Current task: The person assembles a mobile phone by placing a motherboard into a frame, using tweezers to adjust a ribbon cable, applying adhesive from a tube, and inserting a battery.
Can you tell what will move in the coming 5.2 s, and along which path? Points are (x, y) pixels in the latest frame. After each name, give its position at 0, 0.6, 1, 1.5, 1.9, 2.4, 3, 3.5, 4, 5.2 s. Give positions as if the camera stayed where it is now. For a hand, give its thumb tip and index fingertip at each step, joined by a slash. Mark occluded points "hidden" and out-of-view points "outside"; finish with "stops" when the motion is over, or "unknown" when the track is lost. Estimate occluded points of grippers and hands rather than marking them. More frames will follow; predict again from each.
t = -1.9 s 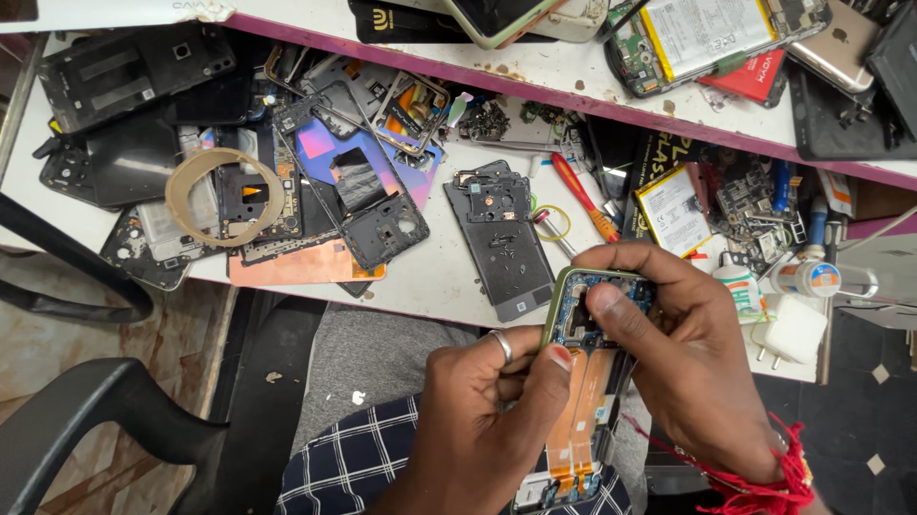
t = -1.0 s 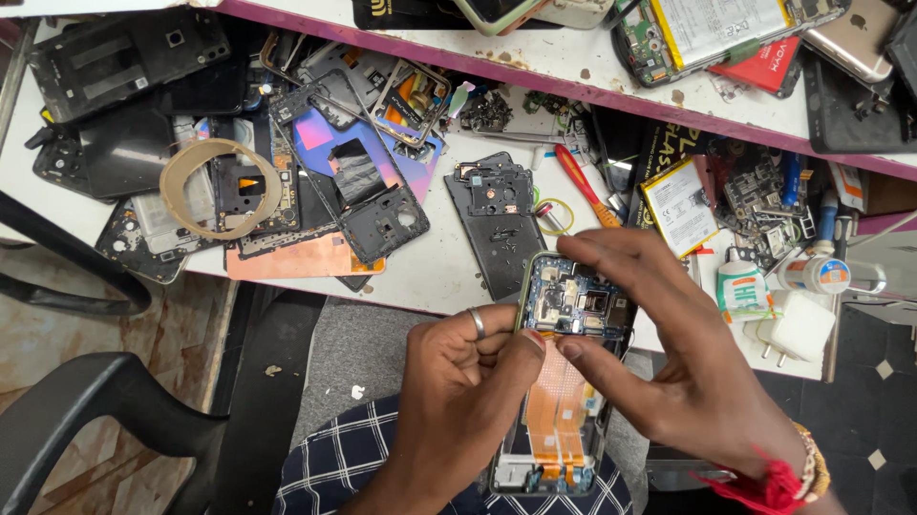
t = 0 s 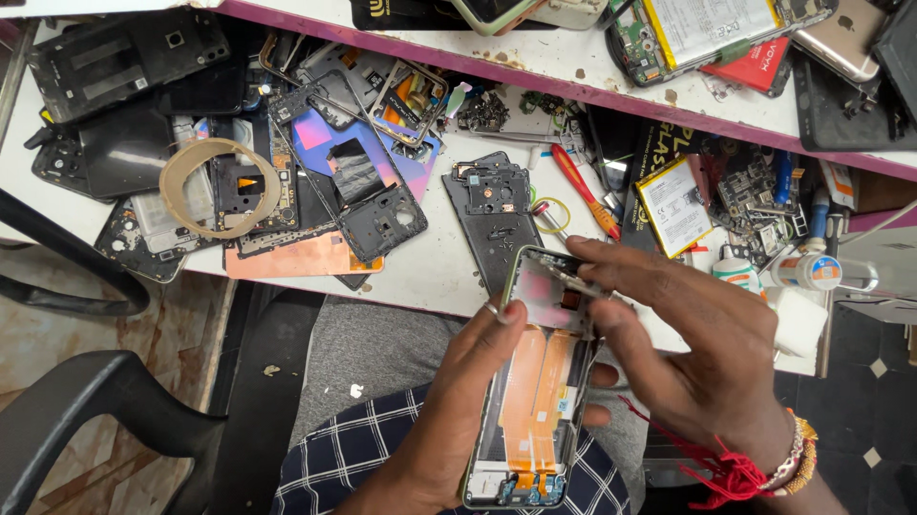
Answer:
green phone frame with orange ribbon cable: (533, 379) (535, 392) (529, 393) (525, 405) (531, 414) (534, 420) (535, 418) (534, 419) (534, 417) (536, 409)
blue phone motherboard: (570, 286) (672, 212) (650, 229) (617, 272) (590, 282) (556, 333) (550, 338) (550, 334) (548, 333) (543, 328)
left hand: (512, 301)/(574, 291) (559, 337)/(578, 321) (542, 317)/(575, 309) (551, 352)/(576, 332) (559, 364)/(583, 339) (567, 384)/(589, 351) (562, 374)/(581, 351) (568, 374)/(579, 346) (568, 371)/(582, 344) (562, 374)/(569, 333)
right hand: (599, 299)/(596, 268) (741, 209)/(664, 213) (708, 222)/(639, 215) (654, 304)/(610, 241) (612, 318)/(622, 232) (567, 341)/(550, 309) (559, 342)/(543, 305) (554, 334)/(538, 302) (554, 332)/(540, 299) (555, 343)/(545, 297)

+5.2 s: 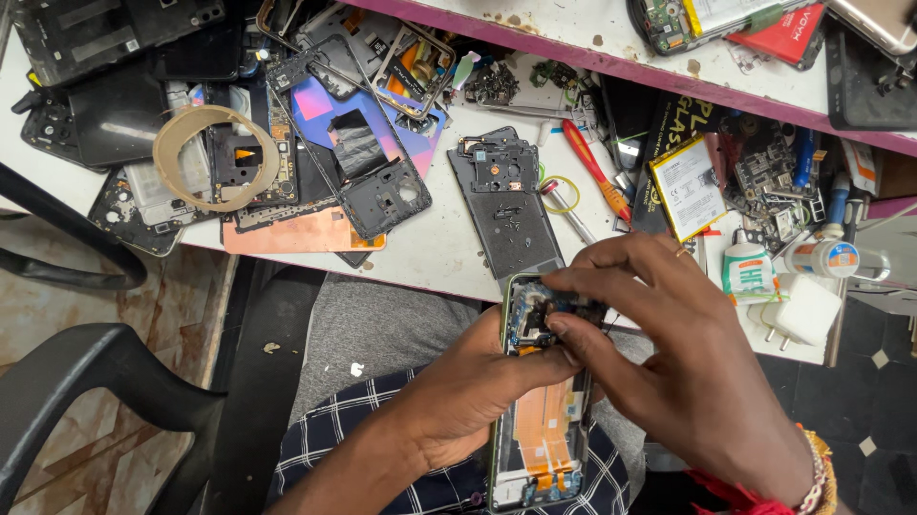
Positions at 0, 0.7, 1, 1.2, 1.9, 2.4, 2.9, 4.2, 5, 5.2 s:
green phone frame with orange ribbon cable: (543, 396) (537, 390) (541, 383) (547, 375) (527, 341) (540, 358) (548, 365) (544, 369) (557, 380) (561, 383)
blue phone motherboard: (555, 313) (627, 239) (653, 235) (619, 260) (639, 220) (552, 275) (533, 282) (546, 290) (564, 301) (570, 304)
left hand: (571, 361)/(579, 320) (566, 352)/(583, 319) (566, 339)/(579, 311) (573, 327)/(584, 304) (544, 288)/(563, 261) (555, 315)/(571, 282) (565, 324)/(585, 296) (564, 335)/(577, 309) (588, 349)/(606, 322) (583, 353)/(610, 335)
right hand: (566, 329)/(558, 281) (616, 306)/(623, 192) (681, 244)/(620, 217) (634, 272)/(604, 241) (677, 239)/(620, 216) (583, 300)/(582, 268) (560, 312)/(564, 289) (571, 322)/(576, 295) (541, 340)/(548, 240) (533, 337)/(535, 253)

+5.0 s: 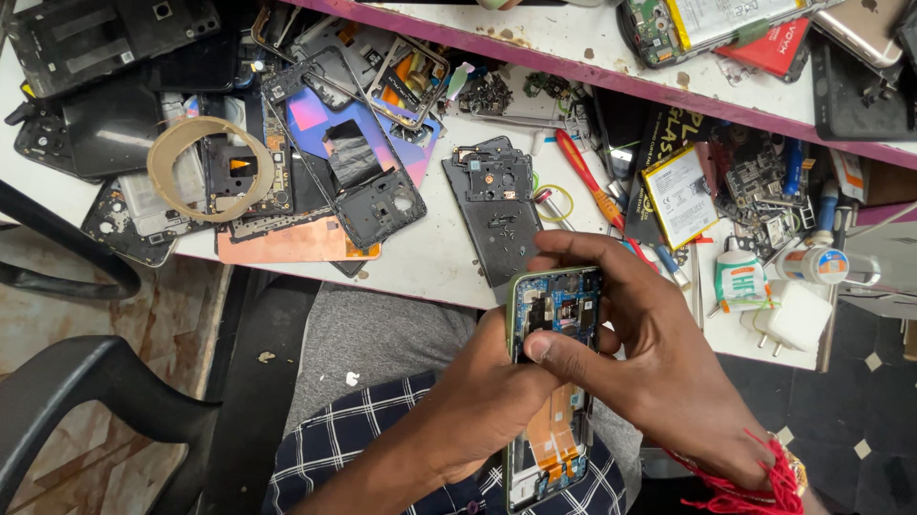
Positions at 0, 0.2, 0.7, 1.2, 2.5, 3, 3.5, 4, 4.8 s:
left hand: (582, 357)/(599, 331) (577, 362)/(602, 343) (592, 369)/(608, 349) (576, 369)/(596, 334) (576, 351)/(594, 332) (546, 345)/(565, 297) (519, 333)/(557, 306) (519, 327)/(551, 329) (540, 332)/(581, 304)
right hand: (535, 350)/(540, 251) (527, 347)/(528, 264) (539, 340)/(537, 274) (600, 377)/(573, 248) (583, 349)/(576, 238) (590, 341)/(571, 246) (586, 350)/(583, 248) (588, 353)/(587, 257) (604, 355)/(599, 258)

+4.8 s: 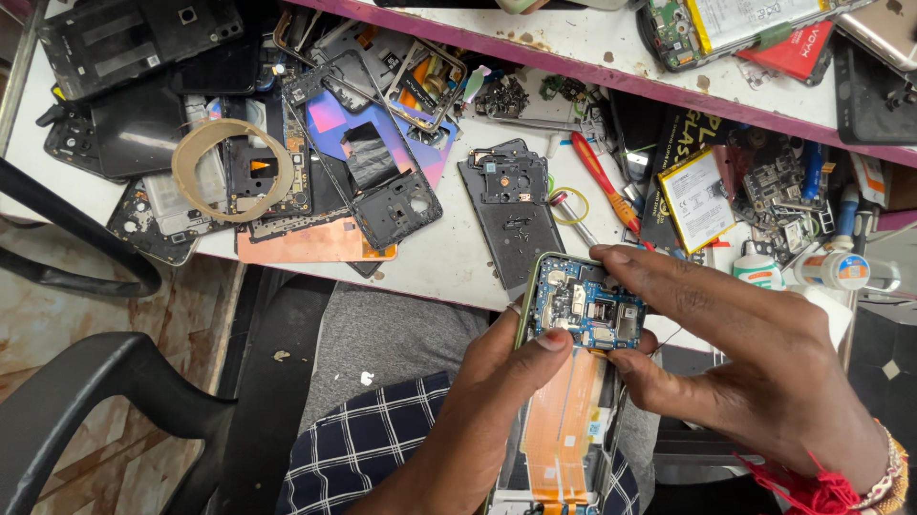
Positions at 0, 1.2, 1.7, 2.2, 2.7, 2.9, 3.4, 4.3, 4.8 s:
green phone frame with orange ribbon cable: (565, 389) (564, 392) (563, 395) (578, 407) (583, 406) (583, 403) (578, 402) (570, 395) (569, 400)
blue phone motherboard: (586, 305) (582, 307) (582, 310) (608, 325) (623, 332) (621, 331) (619, 328) (598, 313) (598, 319)
left hand: (558, 334)/(599, 305) (563, 349)/(594, 316) (561, 348)/(598, 319) (587, 377)/(596, 376) (605, 387)/(602, 374) (612, 382)/(597, 375) (607, 383)/(591, 385) (573, 355)/(608, 343) (580, 358)/(607, 338)
right hand: (623, 358)/(620, 259) (616, 369)/(610, 256) (617, 365)/(598, 266) (623, 347)/(602, 267) (609, 328)/(588, 283) (605, 337)/(585, 287) (607, 339)/(593, 290) (627, 384)/(592, 250) (630, 389)/(632, 215)

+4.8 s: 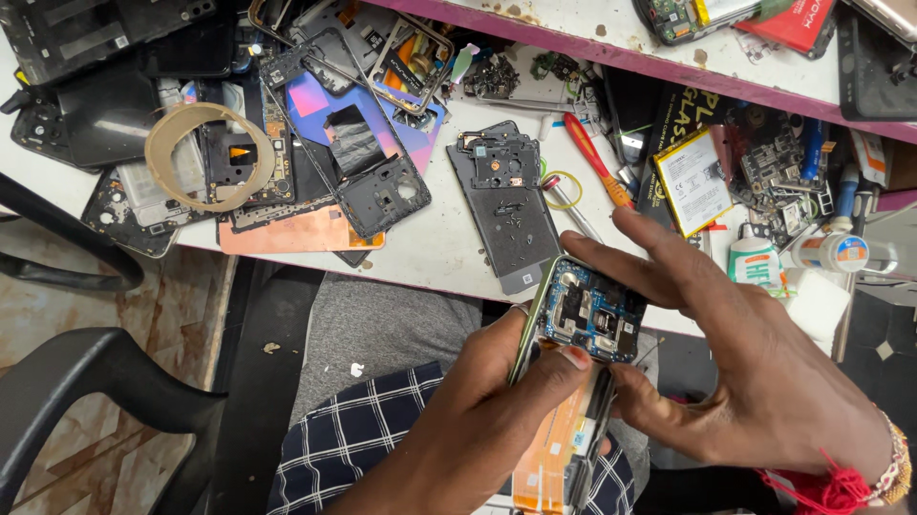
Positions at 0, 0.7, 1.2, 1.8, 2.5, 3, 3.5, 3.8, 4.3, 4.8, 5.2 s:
green phone frame with orange ribbon cable: (563, 393) (567, 390) (564, 396) (559, 385) (554, 385) (552, 390) (549, 389) (551, 389) (549, 384) (544, 347) (536, 335)
blue phone motherboard: (593, 310) (599, 309) (596, 315) (583, 304) (570, 303) (568, 306) (565, 308) (566, 312) (566, 302) (559, 260) (550, 257)
left hand: (574, 351)/(603, 330) (549, 367)/(561, 326) (545, 343)/(570, 362) (526, 329)/(573, 324) (572, 344)/(573, 304) (566, 362)/(574, 307) (524, 319)/(562, 298) (527, 320)/(564, 306) (541, 348)/(563, 278) (524, 263)/(574, 251) (520, 263)/(559, 259)
right hand: (625, 381)/(628, 202) (622, 378)/(588, 248) (623, 385)/(598, 258) (640, 376)/(612, 234) (610, 351)/(605, 257) (620, 340)/(594, 260) (605, 338)/(597, 261) (610, 327)/(599, 268) (621, 321)/(576, 240) (574, 312)/(592, 196) (558, 295)/(571, 212)

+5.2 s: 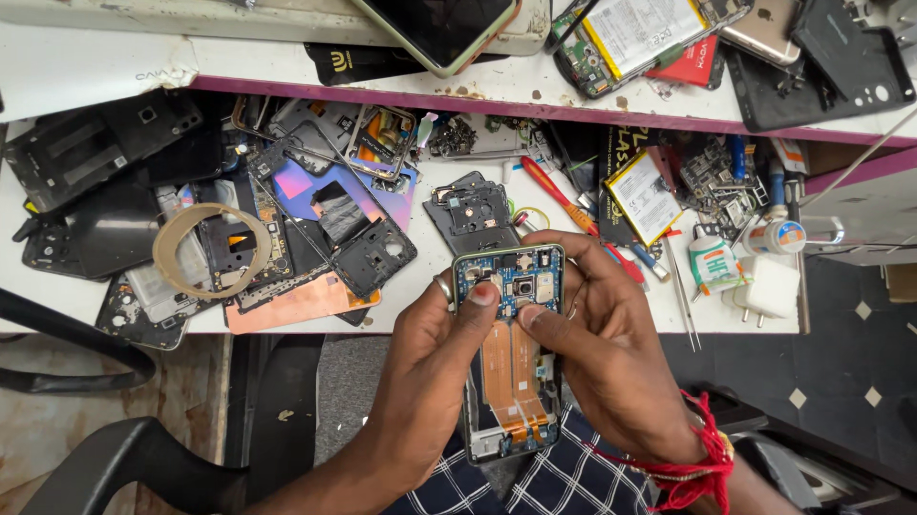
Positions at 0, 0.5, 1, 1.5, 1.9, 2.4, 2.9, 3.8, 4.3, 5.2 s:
green phone frame with orange ribbon cable: (510, 353) (508, 344) (521, 339) (518, 341) (532, 344) (530, 345) (527, 358) (527, 360) (514, 364) (539, 343)
blue phone motherboard: (510, 283) (506, 275) (518, 268) (515, 266) (537, 276) (537, 281) (543, 306) (530, 300) (520, 303) (547, 277)
left hand: (485, 293)/(519, 283) (483, 279)/(517, 262) (492, 282)/(527, 267) (513, 314)/(525, 269) (528, 324)/(542, 278) (545, 337)/(539, 278) (546, 341)/(535, 279) (537, 334)/(535, 285) (531, 335)/(528, 308) (522, 317)/(548, 296)
right hand: (523, 315)/(521, 241) (520, 320)/(519, 235) (530, 298)/(536, 226) (548, 294)/(532, 222) (555, 309)/(552, 231) (554, 306)/(551, 233) (622, 326)/(539, 258) (560, 340)/(536, 250) (559, 395)/(522, 253) (566, 308)/(546, 240)

